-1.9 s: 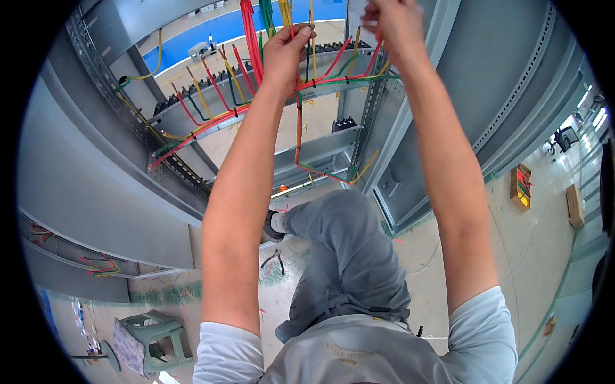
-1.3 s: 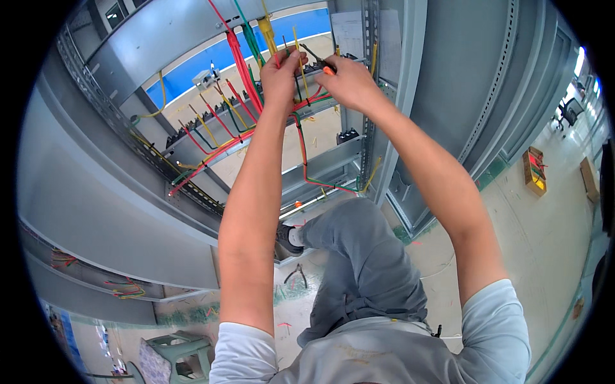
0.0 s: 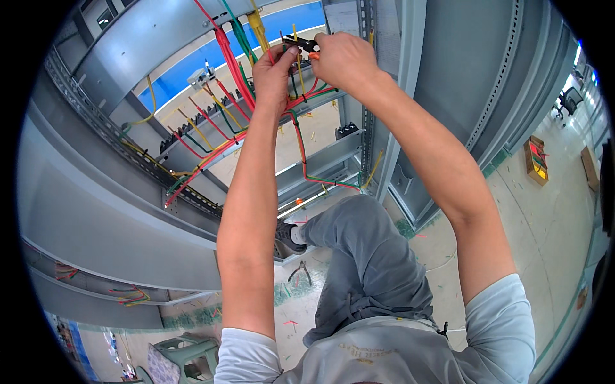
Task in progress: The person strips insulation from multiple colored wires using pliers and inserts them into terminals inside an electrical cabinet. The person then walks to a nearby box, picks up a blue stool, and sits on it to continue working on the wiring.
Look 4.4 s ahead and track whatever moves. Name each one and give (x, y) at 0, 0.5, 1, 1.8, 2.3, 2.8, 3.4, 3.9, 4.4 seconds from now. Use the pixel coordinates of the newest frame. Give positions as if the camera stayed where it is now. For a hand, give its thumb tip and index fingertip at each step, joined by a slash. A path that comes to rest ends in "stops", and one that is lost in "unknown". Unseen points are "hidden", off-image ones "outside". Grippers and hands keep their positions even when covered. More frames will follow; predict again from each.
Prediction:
orange-handled wire stripping pliers: (307, 46) (309, 46) (309, 45) (309, 45) (314, 42) (314, 41) (314, 41) (311, 41) (319, 9)
right hand: (317, 56)/(324, 49) (318, 56)/(323, 47) (322, 54)/(323, 44) (319, 55)/(329, 50) (322, 52)/(329, 43) (322, 50)/(327, 41) (324, 51)/(329, 43) (324, 51)/(325, 42) (330, 9)/(333, 0)

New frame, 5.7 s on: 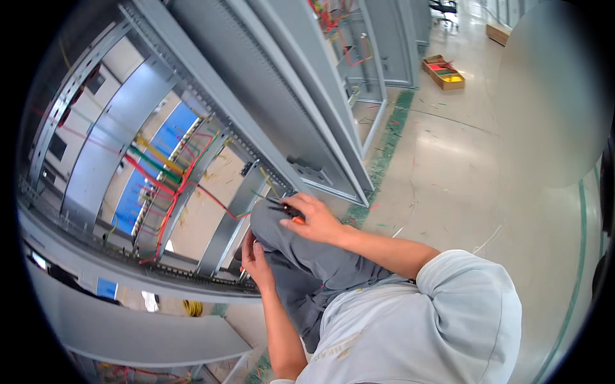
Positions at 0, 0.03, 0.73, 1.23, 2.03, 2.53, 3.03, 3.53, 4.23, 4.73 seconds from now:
orange-handled wire stripping pliers: (291, 212) (292, 212) (311, 219) (348, 242) (371, 241) stops
left hand: (257, 243)/(250, 231) (261, 240)/(253, 227) (303, 206)/(305, 198) (357, 235)/(352, 227) (365, 210)/(359, 206) (467, 134)/(458, 133) (570, 127)/(567, 139) (578, 81)/(579, 96) (571, 62)/(573, 73) (554, 42)/(557, 51)
right hand: (289, 220)/(289, 199) (290, 221)/(288, 199) (312, 235)/(313, 208) (409, 199)/(414, 190) (466, 234)/(466, 240) (517, 290)/(514, 296) (585, 170)/(580, 174) (584, 118)/(580, 123) (573, 88)/(572, 93) (567, 92)/(567, 97)

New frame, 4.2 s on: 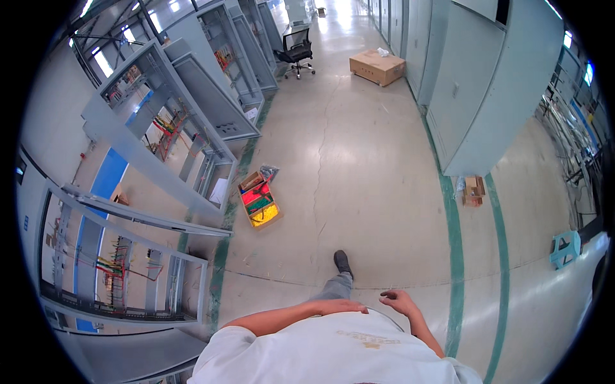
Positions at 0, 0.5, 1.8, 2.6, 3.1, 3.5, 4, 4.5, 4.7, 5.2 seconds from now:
left hand: (362, 309)/(366, 316) (363, 224)/(368, 235) (345, 114)/(348, 120) (290, 118)/(292, 124) (340, 162)/(344, 168) (348, 160)/(351, 163) (289, 164)/(295, 166) (337, 162)/(341, 166) (332, 160)/(336, 162) (275, 184)/(280, 185)
right hand: (381, 301)/(383, 296) (398, 257)/(401, 257) (373, 145)/(375, 148) (353, 125)/(356, 128) (332, 104)/(335, 107) (314, 106)/(317, 108) (292, 108)/(295, 110) (271, 124)/(272, 126) (265, 130)/(265, 133) (278, 127)/(279, 126)

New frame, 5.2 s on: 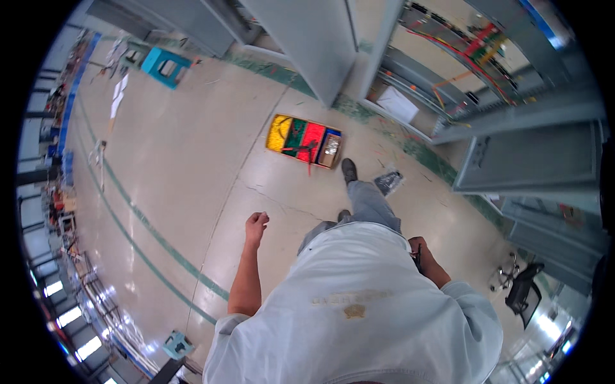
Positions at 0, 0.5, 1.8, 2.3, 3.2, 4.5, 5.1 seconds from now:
cardboard box of colored terminal sleeves: (305, 141) (305, 141) (305, 141) (190, 100) (189, 103) (194, 83) (194, 83)
left hand: (267, 214)/(268, 218) (282, 254)/(281, 252) (178, 183)/(181, 184) (153, 159)/(155, 161) (122, 147)/(123, 149) (117, 124)/(118, 127) (110, 91)/(111, 93)
right hand: (403, 242)/(405, 244) (368, 151)/(369, 152) (260, 120)/(266, 121) (172, 84)/(178, 85) (155, 99)/(160, 101) (146, 76)/(149, 77) (133, 81)/(136, 82)

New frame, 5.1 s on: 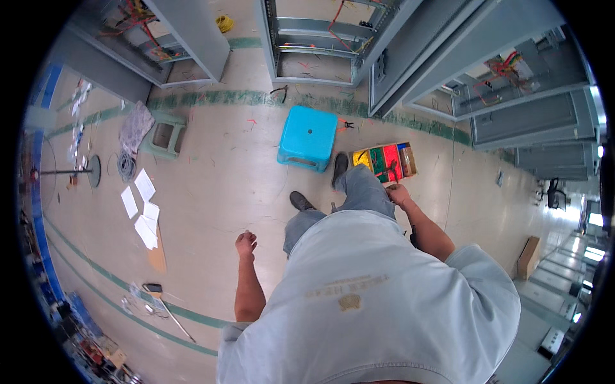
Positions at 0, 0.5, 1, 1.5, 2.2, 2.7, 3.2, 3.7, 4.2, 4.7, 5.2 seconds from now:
left hand: (251, 231)/(254, 234) (277, 230)/(275, 232) (282, 207)/(281, 211) (265, 160)/(263, 170) (266, 179)/(266, 183) (267, 183)/(268, 182) unknown
right hand: (386, 190)/(386, 190) (368, 179)/(369, 181) (334, 129)/(336, 132) (336, 125)/(339, 129) (318, 119)/(323, 122) (319, 120)/(324, 123) (336, 140)/(337, 137) (339, 141)/(342, 139) (341, 139)/(343, 138) (333, 138)/(337, 140) (336, 138)/(340, 138)

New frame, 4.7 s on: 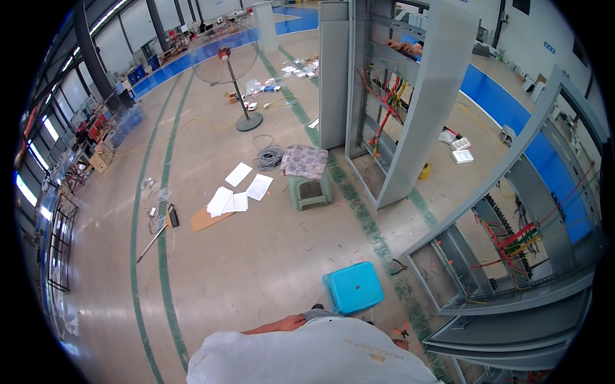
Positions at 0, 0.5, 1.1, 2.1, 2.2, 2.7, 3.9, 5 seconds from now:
blue plastic stool: (353, 289) (353, 289) (353, 289) (353, 289) (353, 289) (353, 289) (358, 299) (352, 333)
left hand: (305, 325)/(307, 322) (300, 338)/(307, 326) (306, 333)/(313, 325) (302, 327)/(306, 324) (303, 322)/(307, 319) (325, 302)/(324, 301) (362, 258)/(364, 252) (405, 268)/(412, 263)
right hand: (390, 343)/(390, 345) (392, 345)/(393, 347) (386, 345)/(388, 346) (381, 353)/(382, 355) (385, 358)/(385, 361) (395, 332)/(394, 337) (359, 300)/(369, 289) (370, 352)/(369, 356)

